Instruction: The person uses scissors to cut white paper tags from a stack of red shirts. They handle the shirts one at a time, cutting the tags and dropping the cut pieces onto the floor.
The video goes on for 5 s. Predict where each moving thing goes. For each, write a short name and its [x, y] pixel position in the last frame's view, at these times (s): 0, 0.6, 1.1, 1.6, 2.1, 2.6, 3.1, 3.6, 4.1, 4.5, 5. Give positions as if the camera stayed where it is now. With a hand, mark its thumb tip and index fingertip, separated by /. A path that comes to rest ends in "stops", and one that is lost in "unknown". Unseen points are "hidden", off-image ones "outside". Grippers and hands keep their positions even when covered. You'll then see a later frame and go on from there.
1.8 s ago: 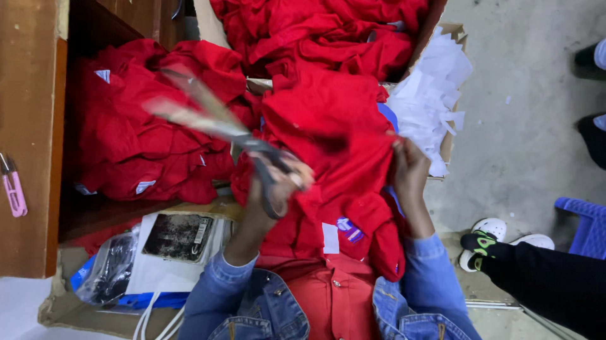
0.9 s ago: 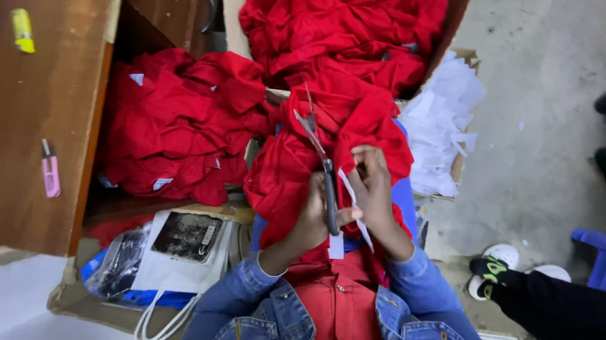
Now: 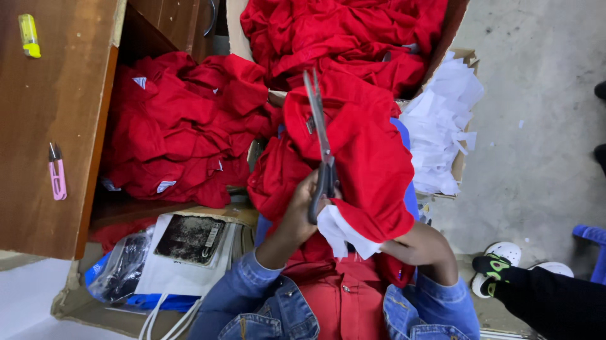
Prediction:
large black-handled scissors: [326, 157] [318, 151] [303, 131] [338, 133] [307, 159] [336, 167] [336, 138] [332, 224] [338, 219] [341, 215] [355, 202]
red polo shirt: [341, 161] [344, 156] [339, 152] [325, 146] [324, 140] [319, 149] [316, 147] [326, 158] [321, 158] stops
white backing paper: [343, 232] [338, 219] [323, 212] [355, 191] [345, 172] [360, 188] [374, 176] [393, 148] [397, 157] [403, 166] [396, 180]
left hand: [333, 201]/[333, 177] [331, 198]/[324, 170] [317, 168]/[315, 153] [336, 153]/[336, 150] [319, 184]/[302, 174] [351, 213]/[344, 189] [353, 175]/[343, 143] [312, 252]/[309, 243] [323, 253]/[318, 242] [330, 254]/[324, 239] [343, 236]/[335, 222]
right hand: [376, 243]/[363, 222] [353, 225]/[372, 218] [353, 228]/[352, 223] [371, 164]/[365, 165] [364, 180]/[396, 159] [345, 195]/[347, 203] [371, 179]/[374, 165] [397, 138]/[395, 132] [405, 147]/[405, 138] [403, 163]/[397, 176] [390, 183]/[393, 208]

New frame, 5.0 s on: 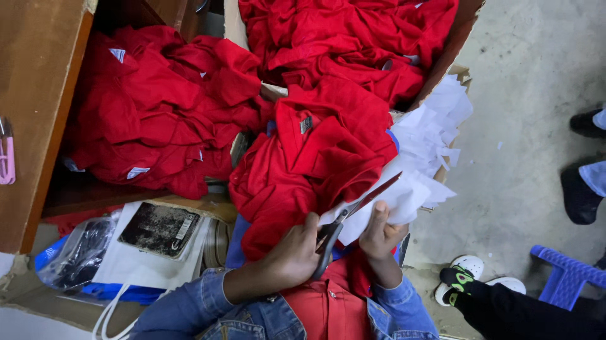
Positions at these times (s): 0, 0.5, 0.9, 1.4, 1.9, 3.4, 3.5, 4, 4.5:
large black-handled scissors: [342, 216] [347, 212] [348, 209] [349, 206] [347, 185] [306, 150] [324, 159] [342, 165] [313, 221]
red polo shirt: [311, 165] [311, 165] [313, 164] [314, 163] [313, 159] [327, 144] [313, 153] [315, 152] [317, 162]
white backing paper: [388, 200] [387, 205] [387, 206] [384, 205] [370, 192] [362, 169] [361, 160] [365, 162] [385, 146]
left hand: [326, 250]/[319, 235] [331, 243]/[321, 227] [333, 242]/[325, 222] [337, 239]/[327, 223] [343, 225]/[334, 208] [325, 189]/[309, 174] [332, 193]/[316, 177] [343, 200]/[330, 179] [287, 250]/[287, 239]
right hand: [381, 202]/[381, 228] [375, 208]/[369, 231] [372, 212]/[369, 205] [377, 209]/[376, 203] [376, 207]/[371, 212] [319, 207]/[339, 189] [323, 208]/[338, 189] [359, 180]/[354, 179] [384, 156]/[377, 157]

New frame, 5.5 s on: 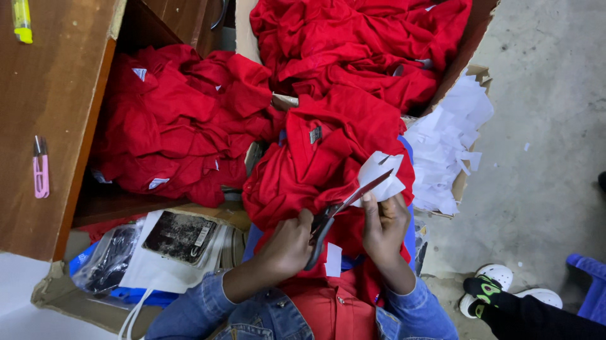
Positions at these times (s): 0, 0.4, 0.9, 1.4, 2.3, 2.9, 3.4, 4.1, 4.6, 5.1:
large black-handled scissors: [333, 211] [330, 215] [315, 227] [315, 225] [315, 226] [311, 224] [294, 237] [289, 232] [300, 229] [308, 234]
red polo shirt: [322, 165] [322, 166] [327, 163] [314, 165] [303, 164] [305, 163] [320, 162] [324, 164] stops
white backing paper: [379, 177] [377, 189] [361, 205] [377, 188] [368, 201] [364, 227] [358, 228] [356, 226] [361, 233] [353, 248]
left hand: [311, 240]/[309, 233] [313, 243]/[307, 234] [270, 241]/[277, 230] [289, 256]/[280, 244] [291, 253]/[286, 243] [279, 239]/[276, 230] [248, 255]/[254, 244] [251, 259]/[252, 245] [265, 255]/[263, 241] [268, 259]/[269, 250]
right hand: [369, 195]/[370, 210] [367, 203]/[361, 197] [361, 205]/[353, 200] [367, 205]/[363, 203] [354, 220]/[352, 221] [377, 224]/[360, 217] [354, 227]/[354, 223] [356, 227]/[362, 226] [367, 228]/[359, 225] [359, 240]/[349, 237]

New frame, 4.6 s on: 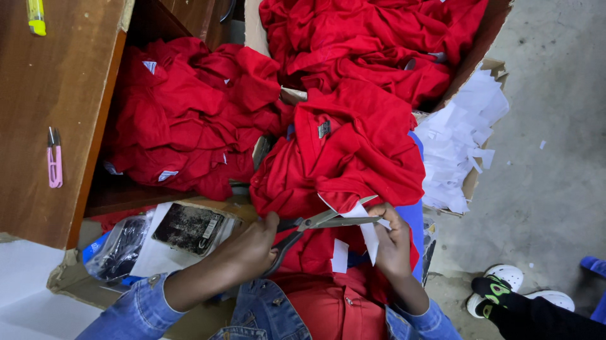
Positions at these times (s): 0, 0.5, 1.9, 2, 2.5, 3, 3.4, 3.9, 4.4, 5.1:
large black-handled scissors: [308, 224] [316, 229] [299, 78] [313, 90] [240, 76] [193, 108] [234, 136] [303, 181] [316, 167] [344, 189]
red polo shirt: [336, 156] [337, 156] [471, 70] [452, 57] [257, 92] [174, 125] [184, 126] [179, 130] stops
red polo shirt: hidden hidden [332, 199] [332, 199] [332, 199] [332, 199] [332, 199] [339, 193] [337, 184] [348, 187]
white backing paper: [369, 229] [361, 244] hidden hidden hidden hidden hidden hidden hidden hidden
left hand: [272, 249]/[270, 235] [276, 253]/[276, 244] [337, 134]/[316, 100] [316, 104]/[340, 114] [207, 93]/[207, 89] [192, 128]/[168, 122] [125, 115]/[127, 124] [306, 217]/[297, 193] [331, 195]/[318, 182] [350, 230]/[345, 208]
right hand: [376, 224]/[368, 221] [368, 236]/[357, 233] [412, 151]/[438, 134] [365, 131]/[390, 127] [329, 154]/[319, 150] [371, 156]/[396, 132] [365, 223]/[375, 196] [393, 175]/[387, 178] [349, 222]/[362, 203] [426, 187]/[456, 182]

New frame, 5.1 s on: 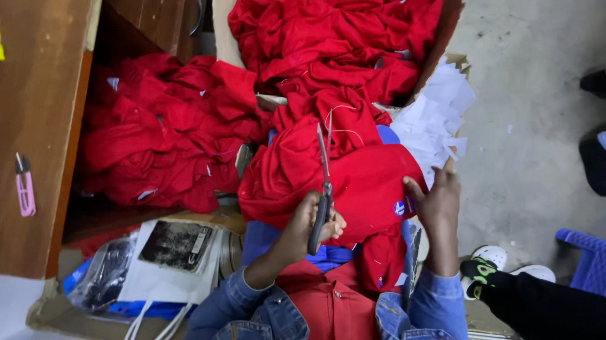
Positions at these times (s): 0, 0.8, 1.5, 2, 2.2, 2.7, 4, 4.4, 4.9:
large black-handled scissors: [327, 187] [327, 181] [313, 158] [293, 167] [297, 161] [342, 174] [313, 233] [310, 219] [312, 222]
red polo shirt: [331, 184] [321, 174] [325, 170] [320, 167] [312, 168] [314, 171] [312, 168] [309, 169] [306, 165]
white backing paper: hidden [335, 238] [341, 240] [368, 169] [339, 171] [337, 189] [364, 147] [367, 145] [358, 147]
left hand: [337, 226]/[330, 205] [338, 223]/[325, 206] [321, 199]/[308, 180] [318, 214]/[300, 180] [326, 199]/[298, 179] [348, 206]/[331, 187] [296, 263]/[293, 254] [301, 260]/[295, 246] [302, 260]/[295, 247]
right hand: [406, 175]/[433, 167] [357, 211]/[347, 210] [351, 241]/[335, 221] [389, 193]/[387, 181] [363, 187]/[367, 176] [332, 227]/[331, 199] [358, 164]/[356, 154] [363, 159]/[361, 149] [351, 165]/[349, 158]

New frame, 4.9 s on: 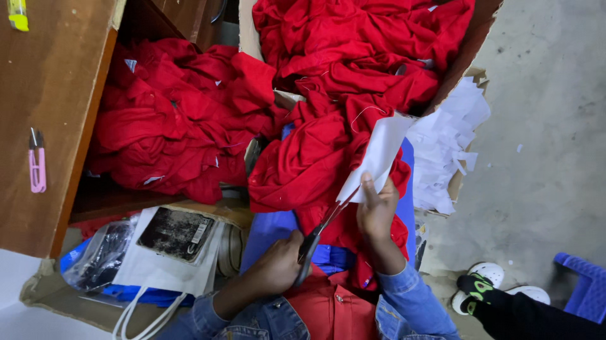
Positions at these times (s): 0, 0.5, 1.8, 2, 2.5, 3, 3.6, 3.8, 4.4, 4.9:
large black-handled scissors: [320, 228] [329, 212] [307, 228] [320, 236] [318, 234] [320, 233] [315, 235] [313, 239] [318, 250] [308, 245]
red polo shirt: [320, 170] [315, 168] [331, 171] [335, 172] [330, 172] [324, 171] [328, 173] [330, 175] [323, 177] [319, 175]
white backing paper: [377, 159] [365, 178] [394, 219] [398, 220] [369, 226] [354, 238] [374, 241] [373, 240] [399, 199] [385, 197]
left hand: [306, 265]/[300, 251] [321, 251]/[311, 235] [270, 248]/[274, 231] [299, 258]/[295, 244] [296, 265]/[293, 249] [301, 259]/[295, 248] [281, 258]/[282, 244] [273, 258]/[279, 244] [290, 278]/[288, 265] [285, 280]/[283, 265]
right hand: [367, 175]/[365, 169] [350, 199]/[350, 199] [393, 201]/[393, 198] [406, 203]/[403, 192] [373, 210]/[369, 201] [358, 221]/[358, 217] [373, 226]/[371, 219] [367, 215]/[368, 215] [400, 195]/[407, 209] [387, 193]/[392, 212]

